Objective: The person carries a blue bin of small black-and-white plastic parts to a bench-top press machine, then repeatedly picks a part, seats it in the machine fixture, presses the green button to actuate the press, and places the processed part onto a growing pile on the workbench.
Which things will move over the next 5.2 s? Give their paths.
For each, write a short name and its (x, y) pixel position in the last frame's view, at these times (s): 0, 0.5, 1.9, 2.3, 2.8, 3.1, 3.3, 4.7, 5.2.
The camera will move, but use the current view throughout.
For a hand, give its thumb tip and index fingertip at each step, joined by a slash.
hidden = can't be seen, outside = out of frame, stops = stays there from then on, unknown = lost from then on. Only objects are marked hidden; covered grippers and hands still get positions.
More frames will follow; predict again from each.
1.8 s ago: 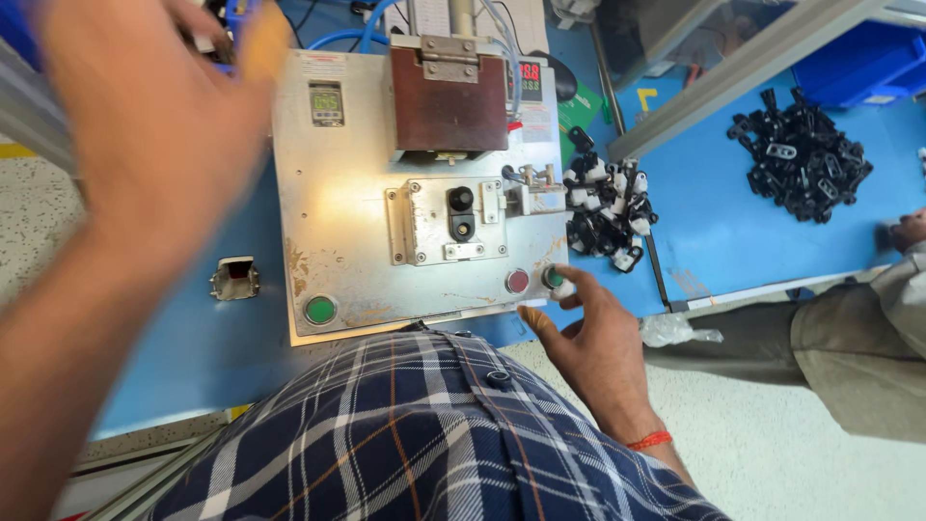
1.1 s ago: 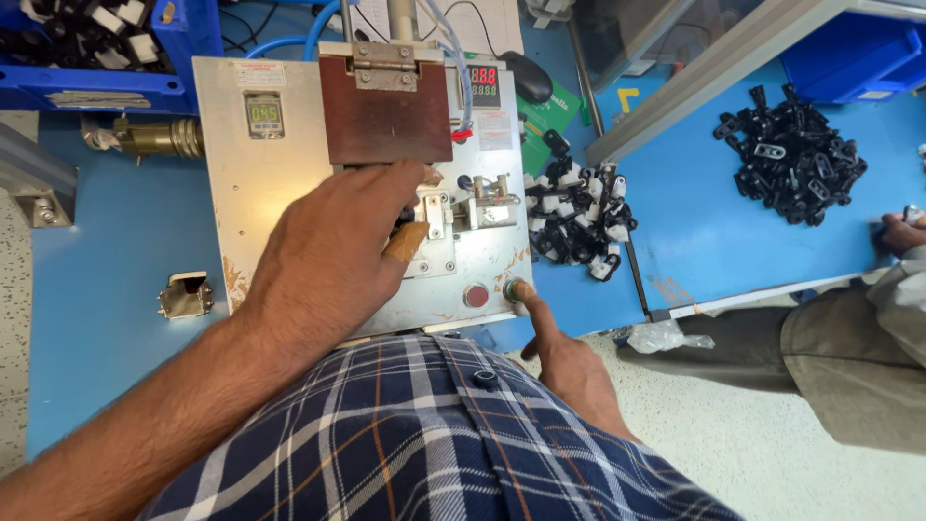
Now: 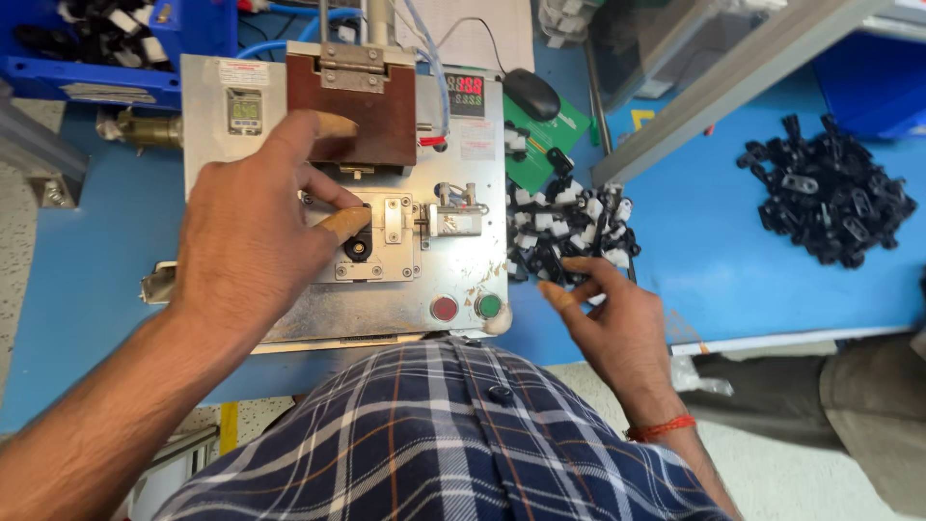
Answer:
black-and-white plastic part: hidden (594, 241) (610, 245) (530, 346) (508, 336) (497, 346) (487, 345) (360, 236) (360, 236)
left hand: (339, 222)/(332, 142) (345, 218)/(328, 126) (359, 259)/(340, 138) (345, 249)/(325, 139) (375, 243)/(384, 161) (380, 235)/(391, 161) (381, 227)/(382, 168) (34, 70)/outside (332, 275)/(347, 221)
right hand: (545, 289)/(571, 263) (579, 259)/(585, 220) (612, 261)/(617, 232) (498, 349)/(522, 292) (493, 337)/(498, 311) (512, 332)/(500, 317) (488, 344)/(498, 315) (443, 348)/(501, 305) (448, 387)/(509, 310)

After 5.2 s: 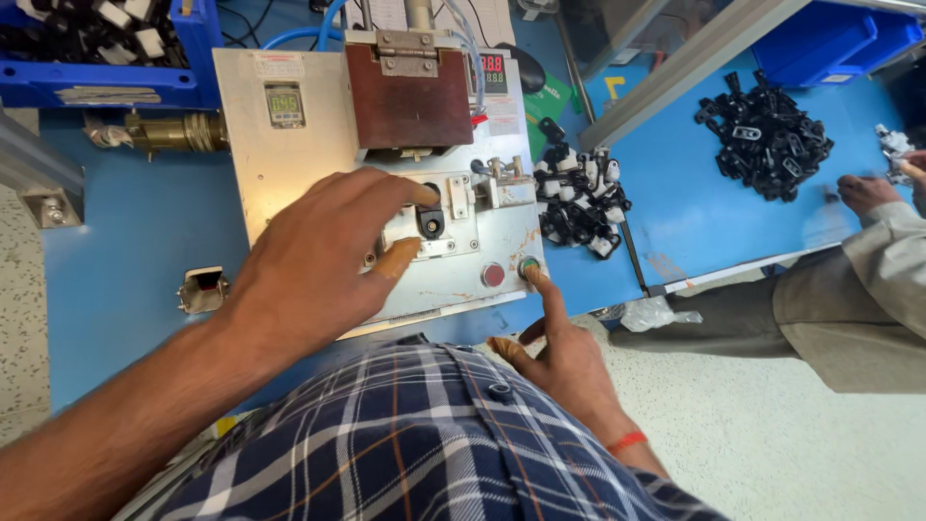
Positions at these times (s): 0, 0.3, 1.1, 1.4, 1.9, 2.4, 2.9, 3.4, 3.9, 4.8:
black-and-white plastic part: (430, 213) (430, 213) (430, 213) (430, 213) (430, 213) (430, 213) (430, 213) (430, 213) (430, 213) (434, 57)
black-and-white plastic part: hidden hidden (604, 240) (604, 240) (604, 240) (602, 243) (620, 240) (550, 315) (544, 313) (462, 225)
left hand: (414, 250)/(423, 198) (440, 217)/(451, 180) (414, 200)/(391, 139) (409, 195)/(389, 140) (403, 198)/(393, 128) (396, 204)/(382, 143) (418, 203)/(414, 139) (420, 226)/(404, 189) (436, 214)/(435, 165) (403, 46)/(378, 44)
right hand: (493, 347)/(535, 270) (495, 344)/(530, 263) (537, 292)/(552, 240) (577, 261)/(593, 229) (601, 256)/(616, 240) (585, 257)/(612, 243) (617, 246)/(608, 233) (514, 320)/(520, 262) (553, 298)/(533, 283) (459, 212)/(478, 202)

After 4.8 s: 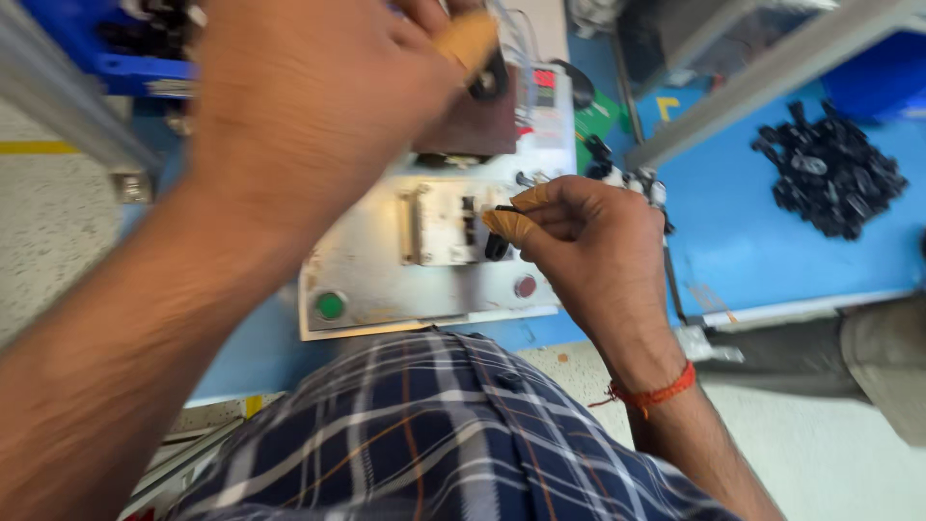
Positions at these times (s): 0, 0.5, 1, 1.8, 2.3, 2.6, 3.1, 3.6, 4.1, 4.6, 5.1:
black-and-white plastic part: (488, 72) (256, 182) hidden hidden hidden hidden hidden hidden hidden hidden hidden
black-and-white plastic part: (499, 236) (468, 219) stops
black-and-white plastic part: (648, 275) (648, 275) (648, 275) (648, 275) (648, 275) (648, 275) (648, 275) (635, 269) (648, 266) (584, 299) (568, 340)
left hand: (459, 61)/(436, 58) (264, 163)/(260, 96) (308, 58)/outside (476, 221)/(484, 182) (459, 208)/(460, 186) (457, 210)/(453, 171) (444, 208)/(436, 153) (446, 206)/(447, 133) (457, 200)/(460, 132) (503, 247)/(503, 183) (465, 240)/(456, 189)
right hand: (497, 223)/(516, 215) (464, 205)/(478, 191) (540, 325)/(579, 285) (537, 358)/(567, 282) (538, 350)/(564, 282) (548, 335)/(572, 269) (609, 291)/(637, 266) (624, 280)/(641, 260) (671, 255)/(647, 251) (573, 309)/(574, 271) (551, 341)/(563, 282)

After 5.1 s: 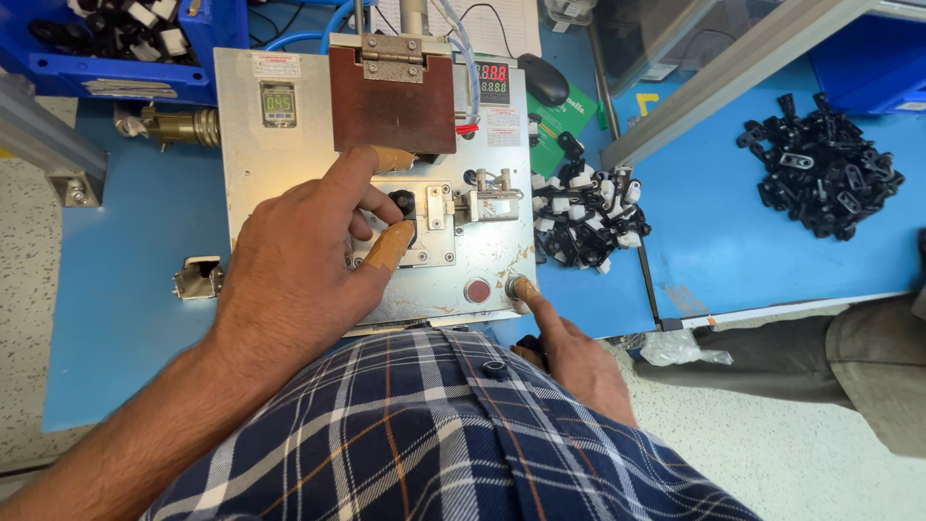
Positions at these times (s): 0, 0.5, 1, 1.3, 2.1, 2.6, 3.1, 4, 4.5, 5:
black-and-white plastic part: (530, 347) (510, 320) (477, 279) (422, 225) (405, 220) stops
black-and-white plastic part: hidden hidden hidden hidden hidden hidden hidden (564, 241) (593, 233) (584, 247)
left hand: (399, 244)/(386, 190) (420, 213)/(420, 144) (418, 190)/(425, 135) (259, 54)/outside unknown
right hand: (514, 349)/(528, 286) (517, 316)/(520, 299) (487, 270)/(500, 255) (422, 214)/(440, 196) (458, 242)/(494, 210) (490, 353)/(538, 291) (507, 364)/(533, 283) (548, 252)/(568, 222) (574, 246)/(599, 219) (585, 262)/(584, 235)

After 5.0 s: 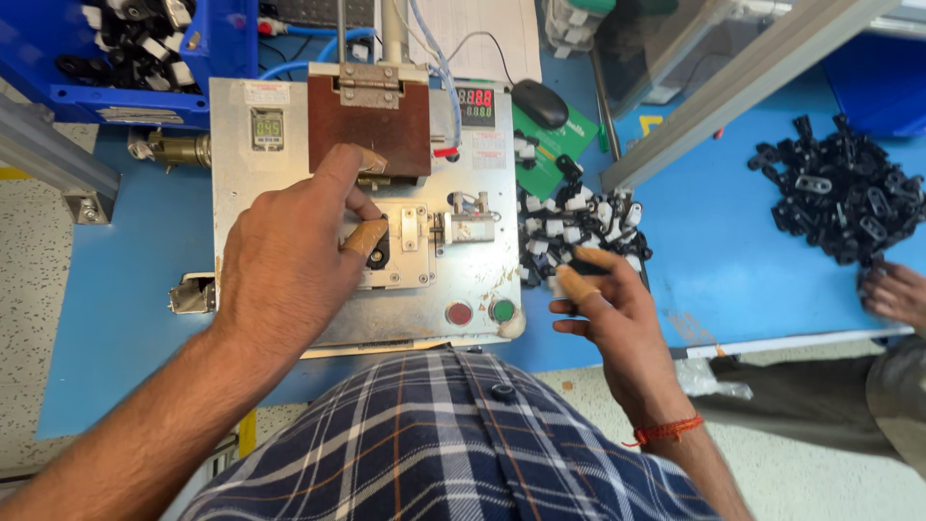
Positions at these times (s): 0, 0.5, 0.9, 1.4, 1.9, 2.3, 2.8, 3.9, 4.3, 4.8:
black-and-white plastic part: (378, 247) (378, 247) (378, 247) (389, 239) (288, 261) (201, 279) (83, 40) hidden hidden hidden
black-and-white plastic part: (577, 272) (520, 375) (510, 365) (494, 318) (391, 248) (394, 244) (379, 242) stops
left hand: (360, 239)/(362, 179) (386, 277)/(383, 211) (389, 258)/(386, 200) (399, 239)/(395, 186) (175, 71)/outside (225, 283)/(220, 221) (132, 69)/outside (381, 229)/(384, 193) (386, 225)/(376, 156) (380, 229)/(381, 154)
right hand: (577, 287)/(578, 260) (499, 396)/(509, 311) (502, 358)/(505, 325) (501, 313)/(516, 292) (391, 240)/(415, 224) (396, 228)/(402, 211) (471, 339)/(519, 298) (490, 384)/(516, 307) (532, 254)/(534, 213) (554, 252)/(563, 225)

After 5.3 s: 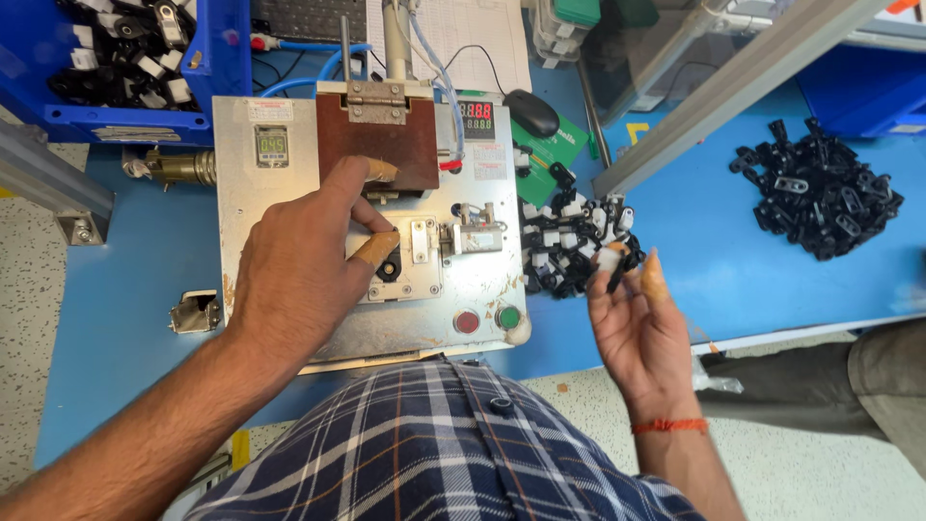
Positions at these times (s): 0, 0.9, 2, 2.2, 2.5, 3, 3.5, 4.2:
black-and-white plastic part: (388, 259) (388, 259) (201, 73) (186, 284) (166, 205) hidden hidden hidden
black-and-white plastic part: (618, 263) hidden (404, 260) (401, 253) (401, 252) (395, 258) stops
left hand: (381, 244)/(374, 182) (388, 269)/(379, 212) (151, 68)/(113, 72) (180, 283)/(141, 225) (148, 167)/(112, 78) (210, 136)/(129, 23) (385, 256)/(384, 198) (396, 252)/(399, 204)
right hand: (656, 261)/(629, 255) (491, 376)/(510, 331) (408, 257)/(430, 238) (392, 238)/(407, 219) (387, 237)/(407, 217) (479, 377)/(527, 310) (483, 395)/(525, 314) (493, 390)/(522, 306)

